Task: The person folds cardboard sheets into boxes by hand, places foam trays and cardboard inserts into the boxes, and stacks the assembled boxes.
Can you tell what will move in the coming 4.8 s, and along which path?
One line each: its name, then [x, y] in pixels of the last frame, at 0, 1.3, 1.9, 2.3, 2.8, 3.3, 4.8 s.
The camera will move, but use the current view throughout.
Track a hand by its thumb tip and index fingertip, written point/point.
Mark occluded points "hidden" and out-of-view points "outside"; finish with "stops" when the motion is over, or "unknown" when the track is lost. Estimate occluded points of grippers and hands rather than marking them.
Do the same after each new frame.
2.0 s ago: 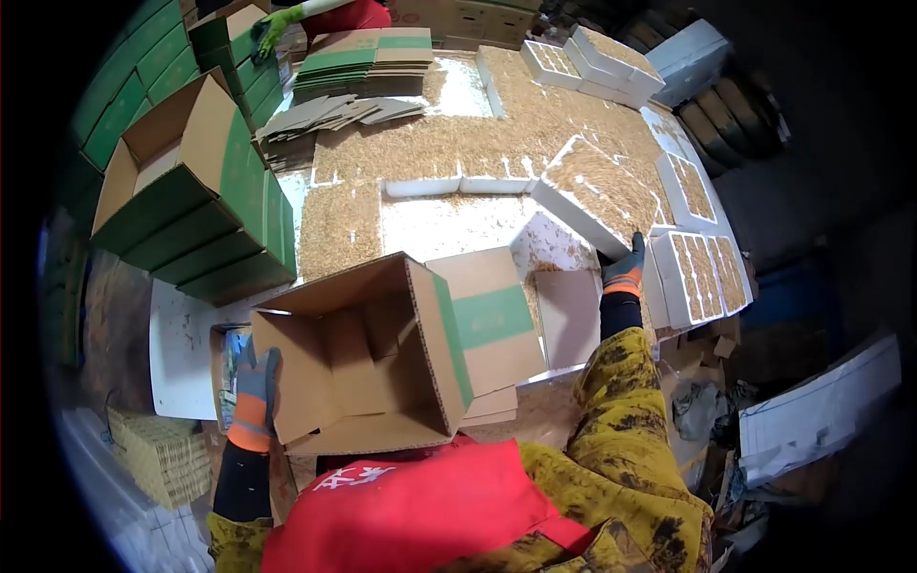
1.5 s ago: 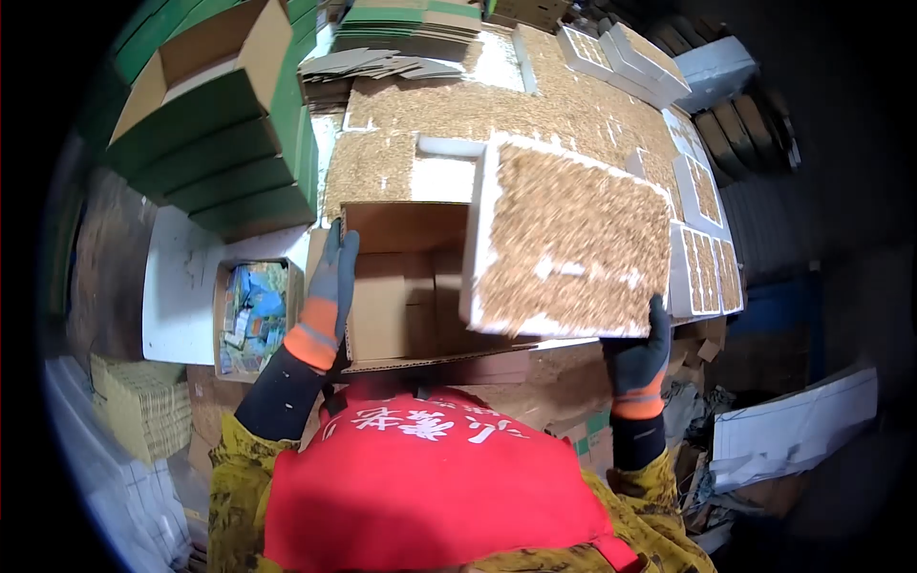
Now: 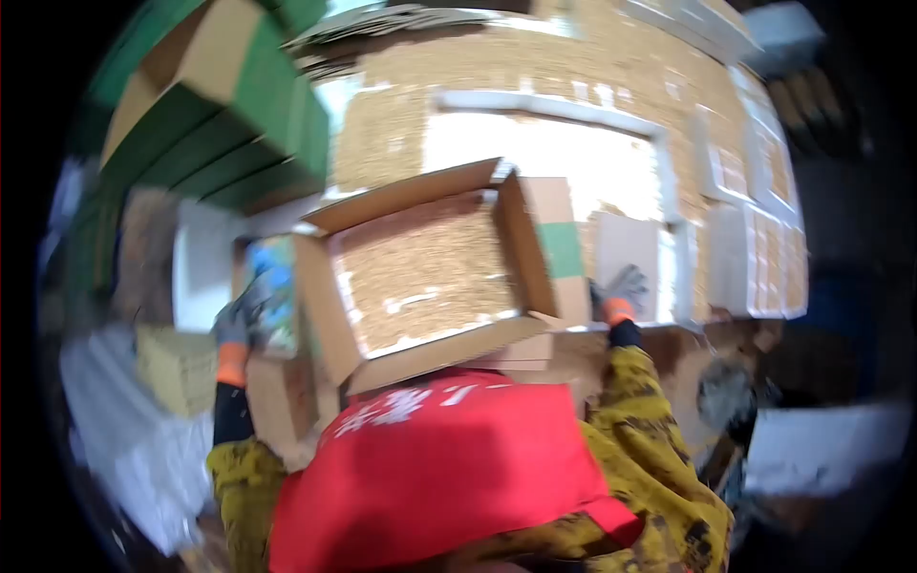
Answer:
green and brown cardboard box: [423, 275] [430, 264] [429, 250] [433, 256] [442, 12] [169, 65] [143, 66]
plain cardboard insert: [626, 262] [681, 221] [385, 289] [424, 263] [247, 141] [145, 67] hidden
green and brown cardboard box: [552, 251] [552, 251] [552, 251] [552, 251] [552, 251] [552, 251] [459, 274]
left hand: [241, 310]/[240, 303] [344, 304]/[311, 246] [303, 268]/[313, 244] [377, 276]/[356, 247] [134, 193]/[146, 172] [134, 178]/[141, 163] [296, 313]/[312, 286]
right hand: [591, 281]/[636, 267] [682, 279]/[692, 247] [445, 325]/[434, 299] [484, 256]/[498, 235] [515, 53]/[465, 40] [195, 24]/[206, 30] [599, 246]/[616, 221]

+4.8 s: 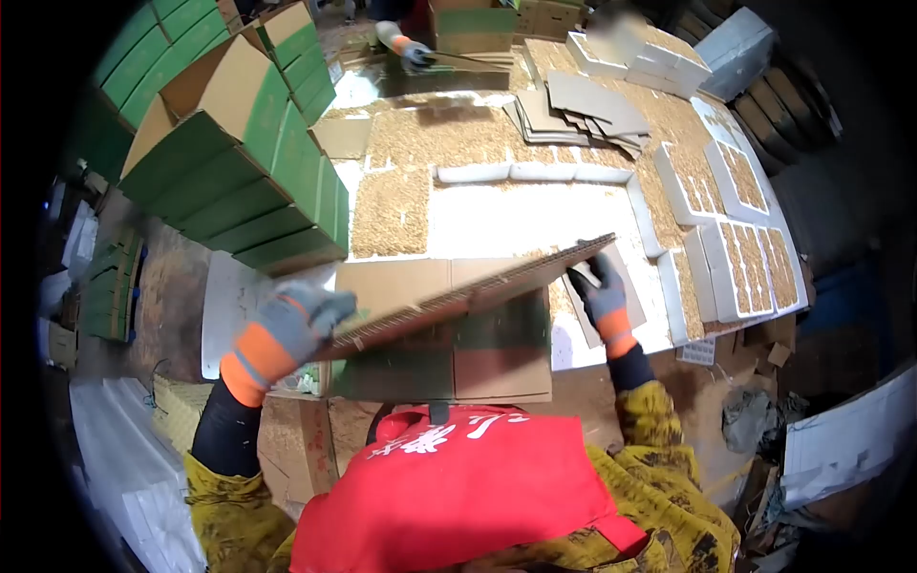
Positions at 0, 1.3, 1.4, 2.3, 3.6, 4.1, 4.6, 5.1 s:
green and brown cardboard box: [458, 301] [378, 320] [391, 323] [395, 321] [389, 306] [390, 314] [426, 316] [364, 347]
white foam tray of brown husks: [390, 212] [390, 212] [390, 212] [390, 212] [390, 221] [412, 192] [506, 165] [402, 311]
left hand: [334, 319]/[347, 302] [291, 254]/[280, 246] [343, 264]/[323, 254] [334, 317]/[310, 284] [325, 292]/[315, 266] [323, 291]/[312, 269] [343, 298]/[337, 268] [330, 295]/[332, 275]
right hand: [573, 272]/[585, 251] [460, 414]/[468, 389] [423, 429]/[411, 387] [429, 332]/[422, 295] [381, 173]/[397, 177] [442, 152]/[439, 139] [607, 200]/[596, 175] [474, 302]/[494, 268]

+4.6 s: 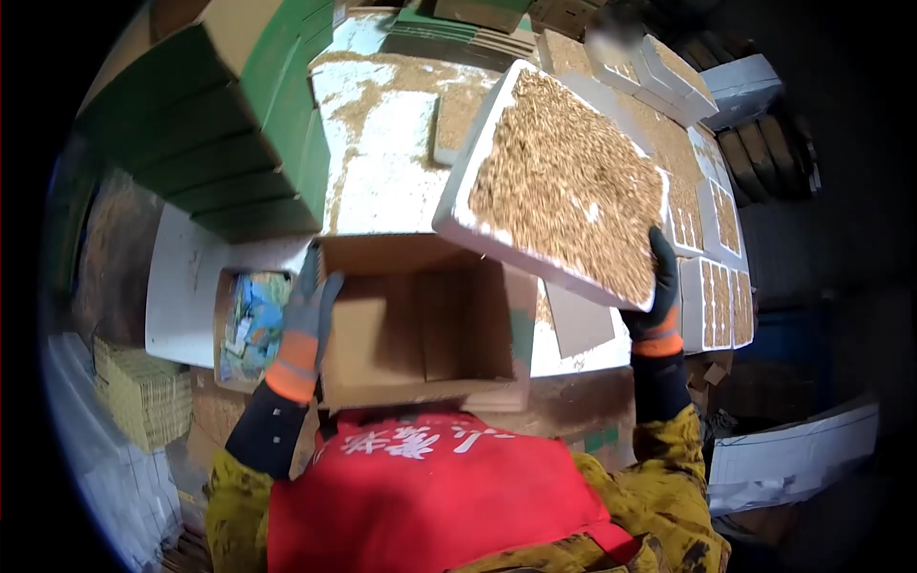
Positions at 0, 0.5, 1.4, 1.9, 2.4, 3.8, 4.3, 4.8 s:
green and brown cardboard box: [423, 322] [349, 347] [409, 327] [409, 327] [409, 327] [416, 327] [477, 160] hidden
white foam tray of brown husks: [559, 186] [418, 331] [408, 329] [408, 329] [408, 329] hidden hidden hidden
small blue and white packet: hidden hidden hidden [259, 317] [256, 245] hidden hidden hidden
plain cardboard insert: [580, 322] [580, 322] [580, 322] [574, 305] [570, 311] [415, 328] [487, 190] hidden
left hand: [331, 293]/[326, 257] [317, 290]/[319, 264] [239, 341]/[237, 321] [236, 333]/[235, 325] [252, 316]/[248, 285] [369, 339]/[351, 317] [190, 212]/[195, 177] [100, 133]/[111, 115]
right hand: [652, 251]/[643, 221] [524, 343]/[536, 301] [584, 287]/[588, 276] [556, 334]/[583, 306] [549, 347]/[561, 329] [456, 321]/[474, 289] [578, 233]/[544, 211] outside

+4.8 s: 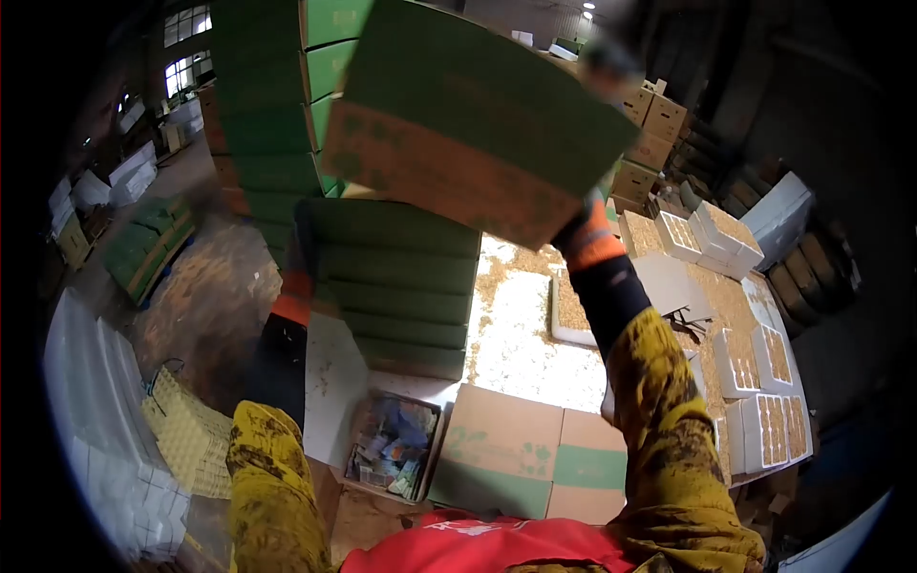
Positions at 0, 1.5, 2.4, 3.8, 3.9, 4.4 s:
green and brown cardboard box: [473, 129] [405, 135] [445, 158] [445, 158] [445, 158] [419, 146]
stack of green cardboard boxes: [394, 294] [394, 294] [394, 294] [394, 294] [394, 294] [388, 271]
left hand: [304, 222]/[312, 211] [305, 237]/[299, 220] [353, 285]/[330, 259] [360, 336]/[339, 320] [317, 284]/[302, 270] [294, 233]/[290, 224]
right hand: [572, 164]/[548, 154] [501, 194]/[503, 161] [555, 325]/[554, 301] [628, 364]/[638, 335] [596, 319]/[602, 282] [464, 229]/[491, 194]

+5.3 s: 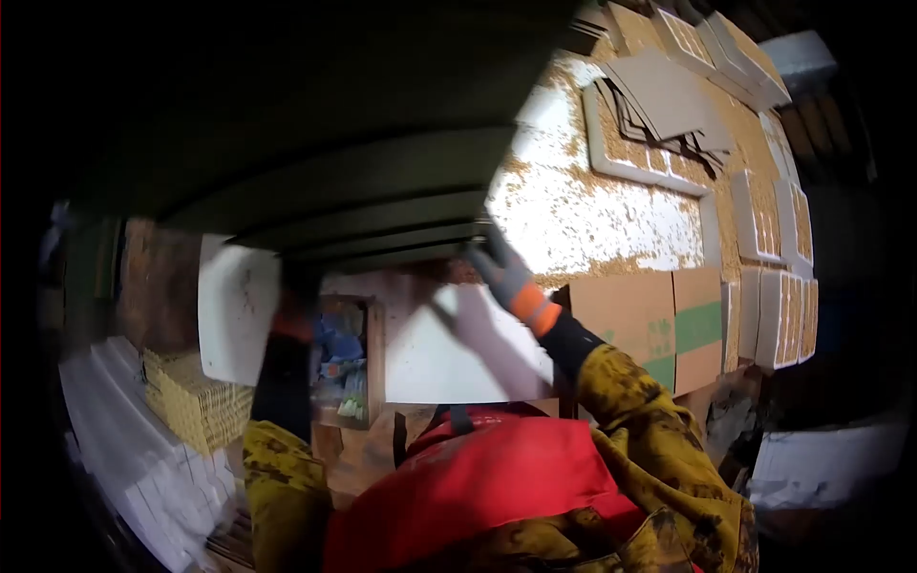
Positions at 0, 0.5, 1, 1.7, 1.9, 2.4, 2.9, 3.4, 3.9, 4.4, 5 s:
stack of green cardboard boxes: [344, 158] [571, 170] [556, 177] stops
pile of flattened green and brown boxes: [645, 329] [645, 329] [632, 336] [641, 336] [662, 339] [599, 365] stops
small cardboard box of packets: [341, 358] [341, 358] [338, 350] [432, 343] [499, 359] stops
green and brown cardboard box: [645, 327] [645, 327] [631, 332] [632, 330] [653, 333] [744, 347] [751, 384] [723, 378] [736, 402] [774, 336] [671, 348]
left hand: [294, 250]/[274, 232] [445, 300]/[427, 280] [375, 358]/[351, 348] [474, 344]/[460, 337] [536, 329]/[523, 308] [751, 386]/[747, 369] [747, 376]/[740, 373] [721, 378]/[697, 373] [733, 401]/[745, 396] [725, 400]/[724, 345] [641, 324]/[623, 299]
right hand: [468, 253]/[483, 212] [588, 282]/[602, 253] [718, 318]/[727, 309] [719, 323]/[713, 310] [735, 321]/[734, 309] [782, 344]/[797, 325] [770, 419]/[776, 406] [766, 434]/[762, 426] [768, 388]/[782, 358] [809, 353]/[803, 324] [782, 378]/[783, 376]

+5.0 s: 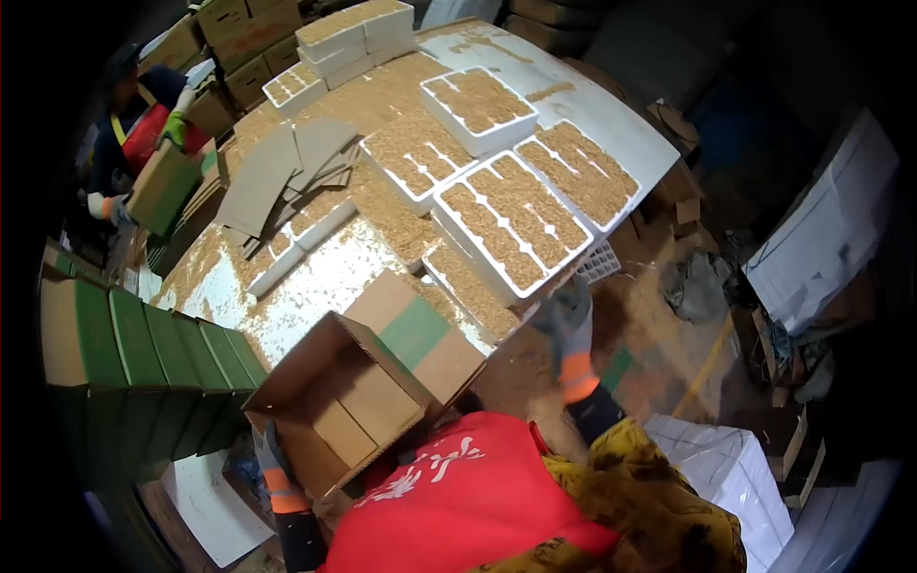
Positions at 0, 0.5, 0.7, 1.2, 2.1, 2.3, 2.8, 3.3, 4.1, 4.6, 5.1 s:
green and brown cardboard box: [341, 404] [340, 402] [338, 402] [393, 448] [337, 399] [337, 399] [337, 399] [337, 399] [332, 397] [347, 373] [226, 194]
white foam tray of brown husks: [512, 225] [525, 254] [478, 257] [323, 411] [341, 403] [341, 403] [341, 403] [341, 403] hidden hidden hidden
plain cardboard insert: hidden hidden hidden hidden [250, 199] [255, 217] [257, 264] [278, 208] [317, 428] [341, 399] hidden
left hand: [267, 421]/[261, 408] [276, 426]/[260, 415] [270, 416]/[255, 406] [273, 420]/[276, 404] [273, 488]/[262, 491] [265, 484]/[250, 488] [259, 489]/[253, 493] [226, 488]/[218, 476] [269, 453]/[261, 436] [322, 436]/[288, 431] [107, 482]/[97, 478]
right hand: [544, 300]/[570, 281] [574, 282]/[579, 264] [554, 285]/[542, 265] [327, 400]/[329, 341] [272, 222]/[252, 217] [285, 244]/[273, 242] [289, 247]/[268, 250] [347, 202]/[328, 175] [353, 413]/[327, 402] [368, 374]/[369, 352] [260, 241]/[231, 259]

